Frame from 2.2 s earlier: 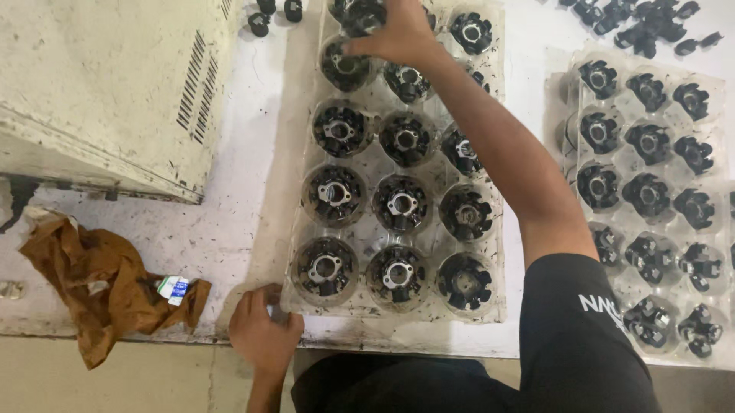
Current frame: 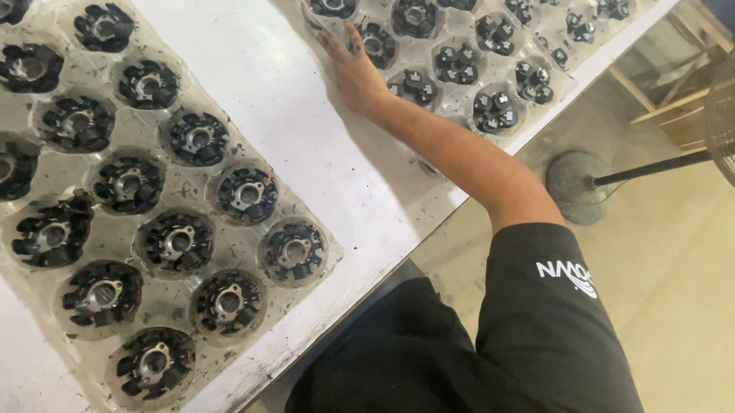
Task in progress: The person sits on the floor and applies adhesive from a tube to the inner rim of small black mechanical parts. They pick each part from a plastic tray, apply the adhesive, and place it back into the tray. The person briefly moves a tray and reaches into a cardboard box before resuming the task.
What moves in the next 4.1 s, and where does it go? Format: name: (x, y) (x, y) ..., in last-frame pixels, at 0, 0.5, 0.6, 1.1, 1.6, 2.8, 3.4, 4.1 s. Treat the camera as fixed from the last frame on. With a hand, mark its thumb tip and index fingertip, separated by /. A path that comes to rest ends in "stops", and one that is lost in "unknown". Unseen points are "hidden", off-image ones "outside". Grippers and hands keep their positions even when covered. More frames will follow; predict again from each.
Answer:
clear tray of black stators: (126, 184) (126, 184) (126, 184) (126, 184) (126, 184) (375, 85) (382, 86) (382, 86)
clear tray of small black parts: (465, 52) (490, 22) (497, 13) outside (505, 6) stops
right hand: (337, 82)/(334, 54) (373, 42)/(369, 17) (385, 30)/(387, 15) (414, 9)/outside (271, 112)/(267, 113) (480, 71)/(472, 78) (483, 89)/(488, 66) (300, 363)/(277, 351)

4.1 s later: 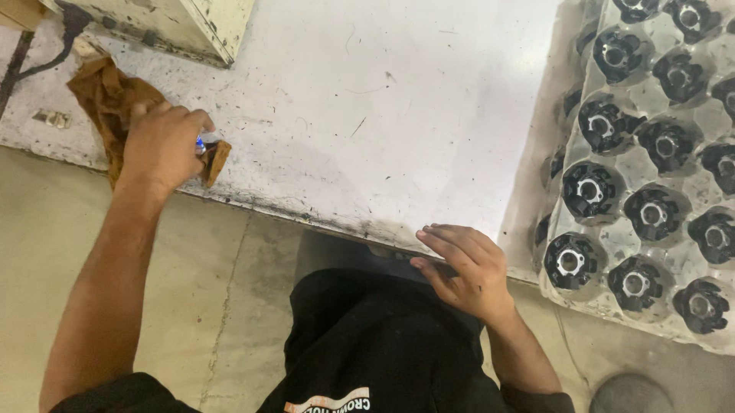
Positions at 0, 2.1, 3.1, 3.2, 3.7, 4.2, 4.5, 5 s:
adhesive tube: (200, 146) (627, 303) (497, 294) (493, 296) (494, 297) (491, 292) (509, 289) (506, 285)
black stator ring: (637, 5) (651, 11) (510, 231) (510, 233) (512, 234) (503, 224) (481, 226) (483, 228)
left hand: (197, 153)/(209, 128) (660, 28)/(641, 12) (472, 247)/(489, 224) (472, 250)/(490, 226) (480, 250)/(502, 228) (466, 233)/(487, 217) (434, 208)/(470, 191) (441, 208)/(475, 200)
right hand: (416, 258)/(422, 233) (607, 298)/(637, 313) (495, 293)/(513, 301) (493, 295)/(511, 303) (492, 295)/(511, 302) (491, 293)/(509, 298) (500, 287)/(528, 295) (502, 282)/(523, 292)

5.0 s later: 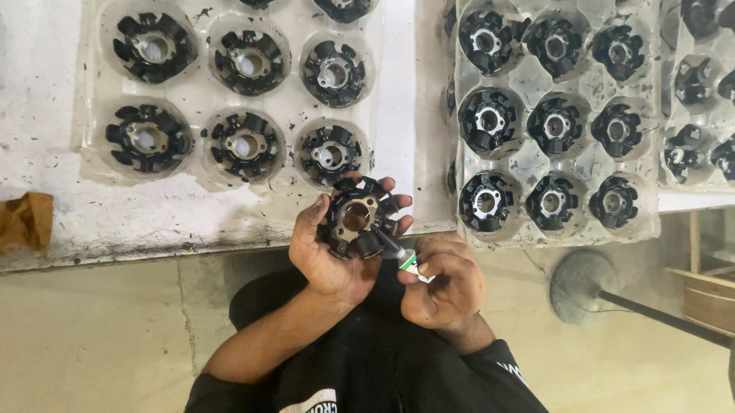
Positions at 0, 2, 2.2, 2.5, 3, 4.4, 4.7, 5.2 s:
adhesive tube: (410, 263) (498, 232) (512, 234) (513, 243) (436, 290) (412, 297) (425, 291) (420, 285)
black stator ring: hidden outside (529, 3) (448, 117) (363, 212) (381, 256) (365, 238) (372, 234)
left hand: (316, 198)/(357, 174) outside unknown
right hand: (407, 259)/(429, 264) (484, 229)/(511, 239) (497, 226)/(521, 241) (494, 247)/(520, 251) (421, 294)/(453, 299) (415, 292)/(430, 299) (415, 293)/(444, 293) (418, 281)/(439, 287)

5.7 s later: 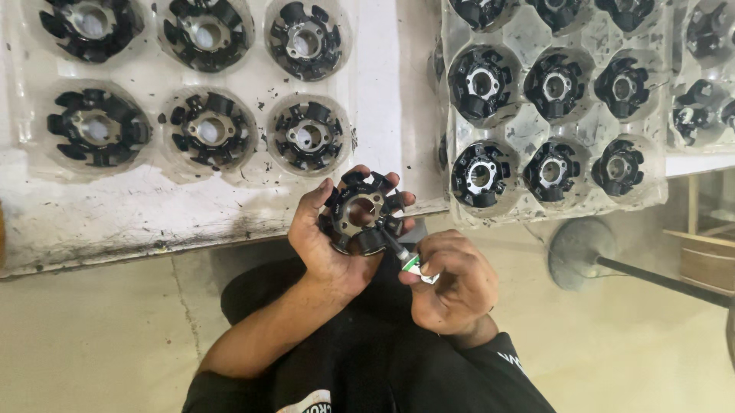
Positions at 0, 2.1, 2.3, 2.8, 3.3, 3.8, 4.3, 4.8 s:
adhesive tube: (413, 265) (486, 222) (498, 217) (441, 256) (401, 292) (394, 290) (386, 283) (381, 275)
black stator ring: (362, 212) hidden outside stops
black stator ring: hidden outside outside (276, 201) (349, 246) (341, 250) (336, 241) (316, 229)
left hand: (321, 181)/(365, 169) outside (563, 32)/outside (252, 171)/(261, 152) (334, 266)/(337, 212) (348, 275)/(364, 217) (341, 265)/(356, 214) (306, 250)/(324, 201)
right hand: (406, 261)/(432, 263) (464, 220)/(498, 230) (476, 211)/(508, 228) (432, 256)/(455, 266) (394, 297)/(418, 303) (396, 286)/(410, 292) (398, 285)/(401, 285) (390, 274)/(399, 275)

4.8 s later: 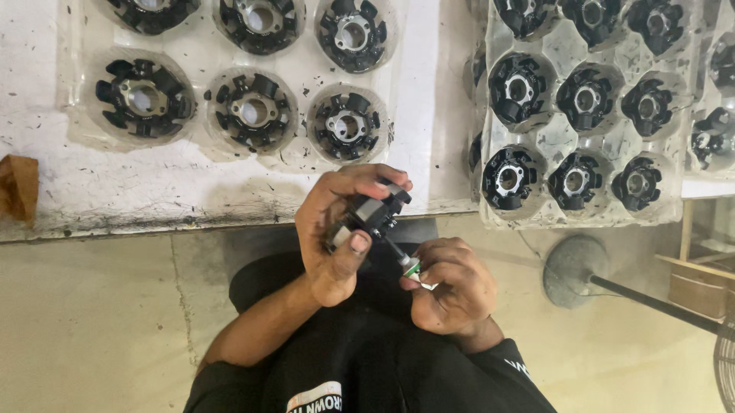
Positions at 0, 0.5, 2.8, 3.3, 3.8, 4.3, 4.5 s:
adhesive tube: (412, 270) (422, 265) (498, 253) (492, 258) (549, 236) (454, 238) (417, 236)
left hand: (360, 234)/(375, 190) (330, 194)/(371, 166) unknown
right hand: (420, 269)/(433, 270) (412, 261)/(442, 269) (477, 242)/(504, 262) (476, 248)/(495, 267) (542, 236)/(558, 249) (446, 231)/(474, 237) (407, 235)/(440, 229)

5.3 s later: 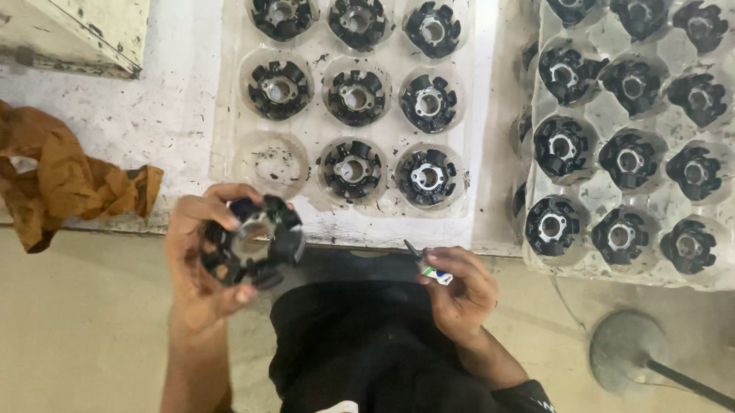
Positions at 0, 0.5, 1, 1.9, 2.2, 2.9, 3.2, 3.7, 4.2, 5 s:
adhesive tube: (433, 271) (414, 292) (411, 300) (409, 298) (410, 297) (418, 297) (418, 295) (430, 284) (434, 251) (408, 181)
brown cloth: (57, 174) (57, 174) (57, 174) (57, 174) (57, 174) (57, 174) (57, 174) (57, 174) (57, 174) (33, 67)
black stator ring: (253, 241) (316, 229) (359, 249) (364, 243) (362, 239) (371, 245) (370, 246) (257, 168) (294, 155) (287, 152)
left hand: (257, 271)/(242, 210) (290, 251)/(312, 204) (354, 270)/(376, 231) (356, 255)/(382, 224) (326, 234)/(359, 210) (329, 219)/(369, 202) (324, 214)/(371, 203) (224, 152)/(243, 136) (266, 155)/(272, 123) (143, 92)/(46, 37)
right hand: (425, 273)/(433, 260) (405, 291)/(413, 272) (408, 293)/(408, 283) (406, 291)/(407, 283) (407, 289)/(411, 281) (407, 285)/(419, 281) (403, 292)/(417, 284) (413, 286)/(429, 274) (421, 251)/(435, 240) (396, 186)/(407, 172)

